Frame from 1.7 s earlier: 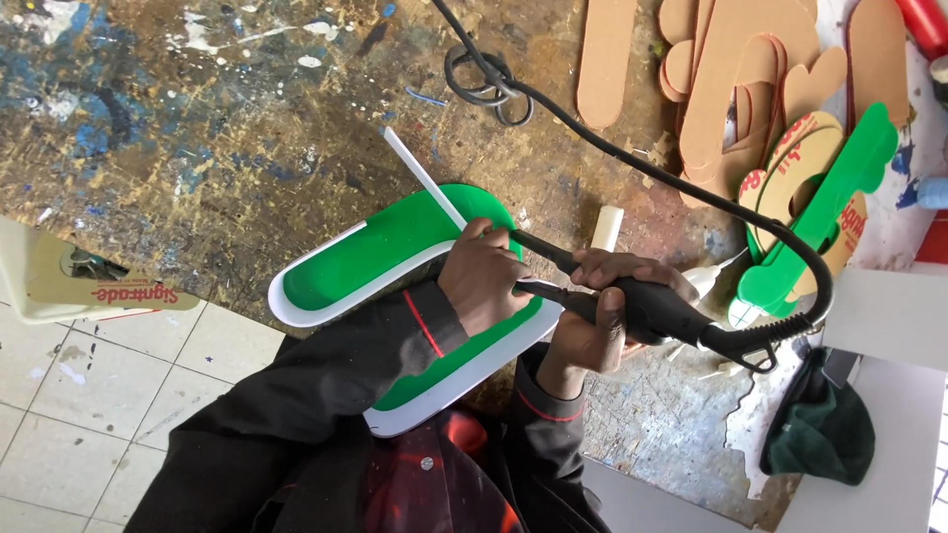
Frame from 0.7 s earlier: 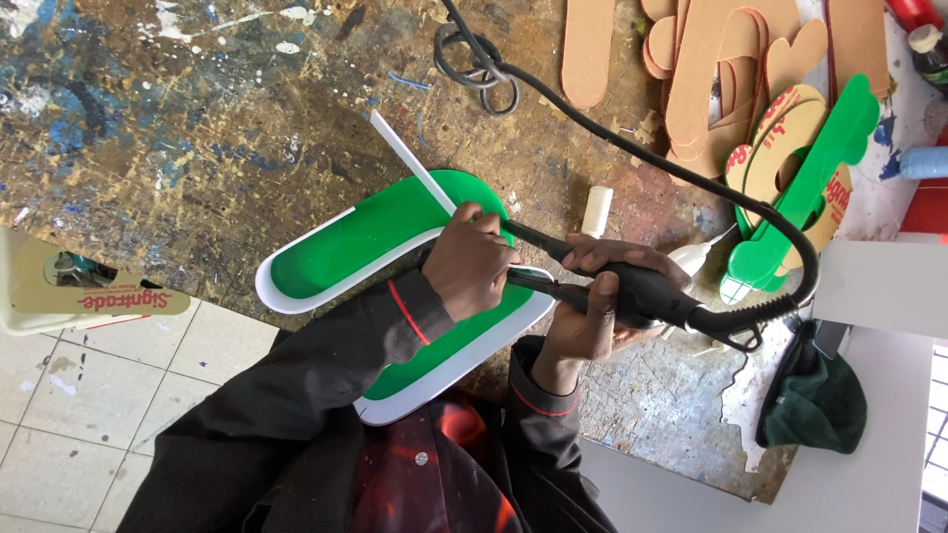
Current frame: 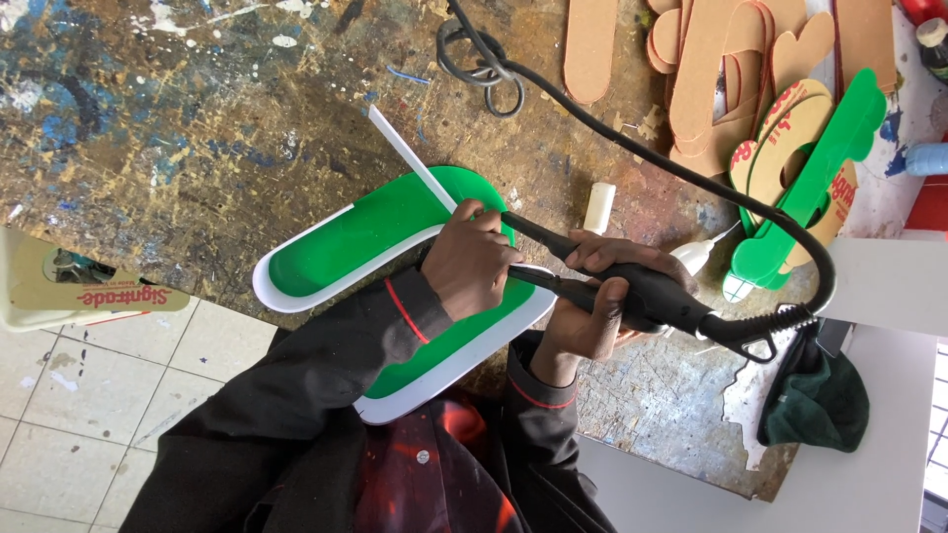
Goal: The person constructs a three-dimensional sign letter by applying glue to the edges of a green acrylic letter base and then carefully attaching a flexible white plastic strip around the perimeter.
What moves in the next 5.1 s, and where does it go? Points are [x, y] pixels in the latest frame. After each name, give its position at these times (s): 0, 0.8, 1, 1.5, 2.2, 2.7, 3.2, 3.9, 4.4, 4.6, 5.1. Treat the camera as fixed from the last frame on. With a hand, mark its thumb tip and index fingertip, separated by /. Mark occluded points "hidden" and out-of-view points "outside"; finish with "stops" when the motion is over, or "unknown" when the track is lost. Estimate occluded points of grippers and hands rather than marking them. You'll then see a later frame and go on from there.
black hair straightener: [622, 289] [626, 276] [626, 276] [626, 274] [591, 261] [758, 197] outside stops
green acrylic letter n: [415, 228] [417, 224] [418, 224] [430, 213] [458, 227] [452, 253] [451, 253] [504, 282] [513, 260] [520, 251] [527, 254]
white plastic strip: [430, 179] [429, 181] [430, 182] [440, 185] [454, 194] [447, 195] [448, 199] [428, 200] [457, 163] [473, 159] [478, 164]
left hand: [510, 260]/[517, 260] [525, 273]/[516, 262] [523, 273]/[515, 264] [530, 273]/[524, 263] [529, 280]/[533, 269] [505, 271]/[520, 260] [504, 273]/[520, 266] [520, 251]/[524, 242] [515, 237]/[520, 231] [513, 229]/[521, 233] [528, 224]/[525, 222]
right hand: [623, 285]/[651, 259] [625, 271]/[651, 246] [624, 271]/[651, 245] [627, 269]/[649, 242] [617, 256]/[634, 240] [827, 209]/[850, 204] [654, 132]/[647, 124] [563, 281]/[564, 250] [575, 271]/[576, 238] [580, 266]/[575, 233] [573, 251]/[571, 224]

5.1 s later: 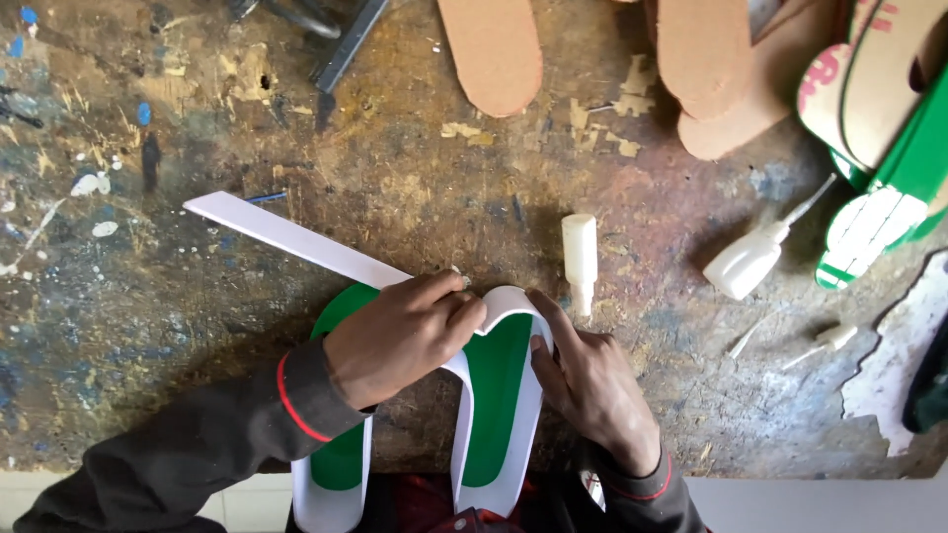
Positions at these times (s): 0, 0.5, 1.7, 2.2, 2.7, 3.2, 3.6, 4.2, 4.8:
green acrylic letter n: [471, 367] [464, 364] [472, 355] [472, 350] [476, 354] [468, 356] [468, 357] [467, 349] [456, 344]
white plastic strip: [378, 272] [368, 260] [375, 262] [376, 259] [380, 261] [383, 262] [384, 265] [373, 253] [374, 251]
left hand: [469, 318]/[463, 320] [479, 314]/[468, 301] [483, 295]/[468, 292] [471, 281]/[452, 297] [484, 293]/[459, 286] [481, 291]/[454, 292] [472, 285]/[452, 290] [469, 298]/[471, 275] [461, 291]/[462, 276]
right hand: [533, 343]/[529, 294] [530, 339]/[525, 292] [523, 315]/[521, 275] [539, 311]/[517, 275] [483, 338]/[518, 276] [497, 321]/[519, 277] [509, 320]/[517, 276] [591, 283]/[616, 250] [748, 284]/[806, 273]

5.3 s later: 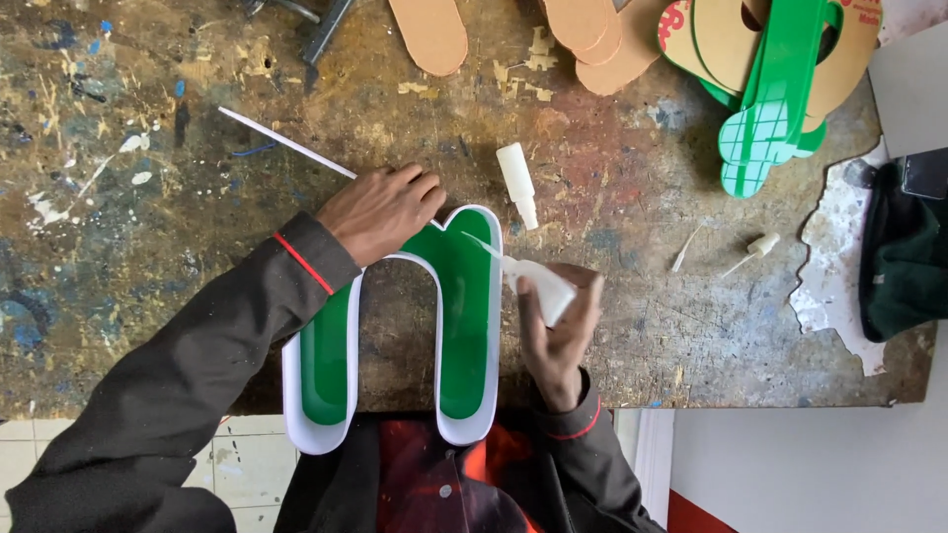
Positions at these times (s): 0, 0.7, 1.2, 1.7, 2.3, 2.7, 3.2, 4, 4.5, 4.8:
glue bottle with needle nozzle: [542, 289] [511, 279] [507, 282] [488, 291] [467, 299] [470, 300] [472, 299] [641, 181] stops
left hand: [422, 209]/[427, 198] [422, 204]/[424, 204] [420, 203]/[428, 199] [415, 202]/[428, 199] [411, 205]/[429, 202] [411, 205]/[429, 200] [412, 204]/[429, 198] [415, 202]/[425, 201] [441, 207]/[425, 213] [438, 201]/[423, 204]
right hand: [513, 287]/[545, 267] [488, 275]/[517, 260] [485, 279]/[517, 265] [464, 287]/[488, 277] [452, 302]/[456, 284] [454, 302]/[459, 282] [452, 293]/[463, 278] [591, 221]/[603, 211] [449, 225]/[449, 221] [452, 216]/[454, 196]

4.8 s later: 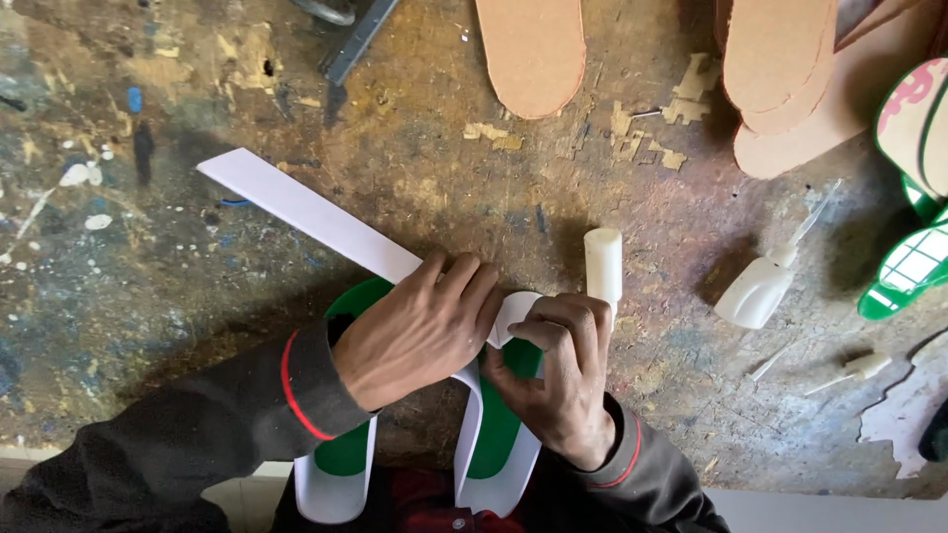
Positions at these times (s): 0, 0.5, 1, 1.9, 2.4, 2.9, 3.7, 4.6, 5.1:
green acrylic letter n: [459, 378] [462, 372] [459, 370] [442, 329] [447, 327] [448, 330] [453, 328] stops
white plastic strip: [385, 258] [386, 258] [388, 262] [328, 263] [328, 266] [329, 284] [334, 280] stops
left hand: [492, 304]/[471, 301] [484, 301]/[474, 293] [486, 298]/[472, 298] [429, 271]/[426, 263] [426, 266]/[413, 283] [422, 272]/[413, 300] [430, 271]/[423, 291] [438, 269]/[425, 294] [438, 273]/[425, 294]
right hand: [508, 335]/[518, 330] [509, 328]/[516, 334] [481, 316]/[510, 322] [471, 321]/[506, 324] [472, 317]/[503, 319] [469, 309]/[502, 315] [481, 315]/[512, 304] [478, 316]/[511, 314] [479, 316]/[506, 302]

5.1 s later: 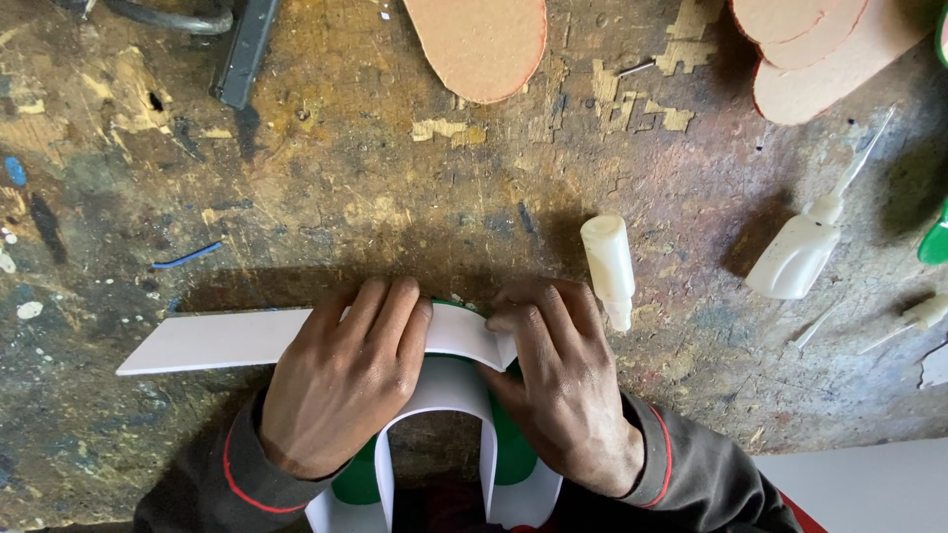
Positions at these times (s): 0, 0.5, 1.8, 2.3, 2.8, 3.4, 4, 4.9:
white plastic strip: [289, 335] [289, 328] [285, 338] [276, 334] [284, 316] [288, 318] [284, 328] [280, 334]
glue bottle with needle nozzle: [795, 255] [795, 255] [803, 273] [592, 480] [513, 424] [507, 421] [494, 397] [492, 379]
left hand: [414, 308]/[405, 332] [412, 307]/[409, 323] [425, 315]/[417, 322] [411, 312]/[408, 323] [410, 303]/[411, 309] [401, 299]/[409, 297] [401, 308]/[408, 318] [396, 311]/[409, 325]
right hand: [470, 348]/[498, 328] [473, 349]/[498, 339] [762, 290]/[854, 274] [562, 520]/[621, 509] [486, 467]/[508, 469] [479, 472]/[495, 479] [470, 456]/[476, 457] [481, 445]/[482, 443]

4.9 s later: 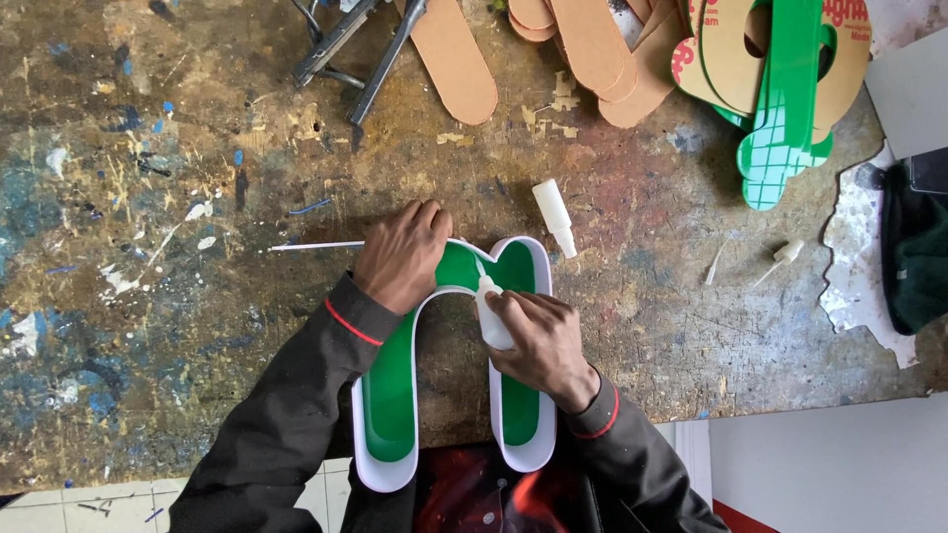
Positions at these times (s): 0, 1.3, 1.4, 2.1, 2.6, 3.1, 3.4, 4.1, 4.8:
green acrylic letter n: [453, 281] [469, 264] [468, 260] [467, 251] [467, 251] [466, 246] [466, 246] [463, 248] [466, 254]
white plastic strip: [357, 244] [370, 235] [369, 231] [379, 227] [377, 229] [377, 224] [377, 225] [375, 230] [373, 233]
glue bottle with needle nozzle: [493, 314] [683, 185] stops
left hand: [427, 235]/[435, 240] [427, 244]/[442, 236] [438, 240]/[442, 236] [448, 227]/[440, 235] [443, 233]/[443, 234] [443, 226]/[442, 235] [444, 224]/[443, 229] [437, 227]/[440, 229] [437, 231]/[439, 237]
right hand: [488, 329]/[487, 304] [488, 253]/[508, 231] [490, 246]/[507, 234] [484, 241]/[499, 237] [481, 237]/[499, 235] [482, 232]/[498, 233] [482, 235]/[498, 235] [474, 240]/[501, 233] [480, 239]/[495, 237]

